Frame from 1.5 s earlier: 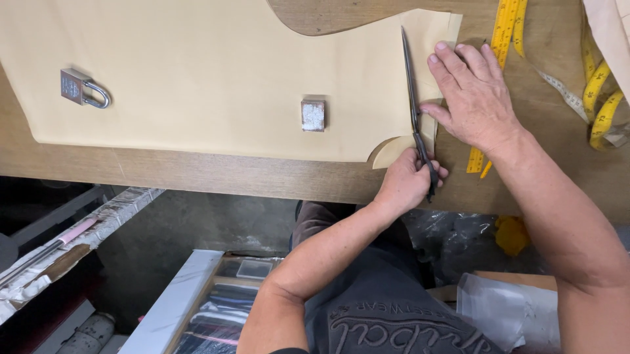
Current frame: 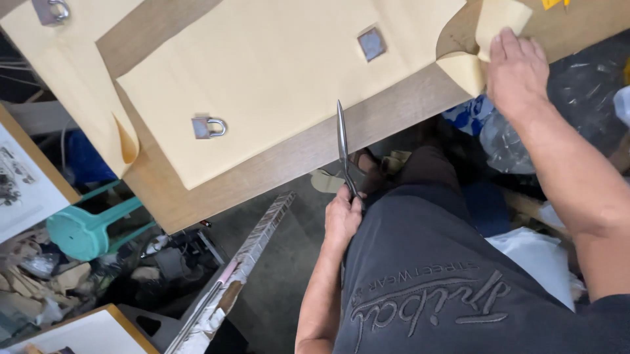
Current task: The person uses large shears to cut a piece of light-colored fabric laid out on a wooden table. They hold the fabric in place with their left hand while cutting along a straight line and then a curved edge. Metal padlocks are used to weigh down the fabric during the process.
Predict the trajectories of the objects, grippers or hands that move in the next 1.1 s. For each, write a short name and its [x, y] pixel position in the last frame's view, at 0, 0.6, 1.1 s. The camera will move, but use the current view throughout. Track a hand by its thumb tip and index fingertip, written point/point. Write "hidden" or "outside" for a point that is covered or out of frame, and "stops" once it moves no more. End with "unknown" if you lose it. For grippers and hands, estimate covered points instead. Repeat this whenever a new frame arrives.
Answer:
large metal shears: [345, 162] [304, 177] [358, 116]
cream fabric offcut: [487, 44] [434, 158] hidden
left hand: [357, 199]/[361, 195] [316, 213]/[312, 216] [367, 157]/[362, 156]
right hand: [495, 67]/[497, 37] [450, 163]/[455, 163] [381, 116]/[383, 101]

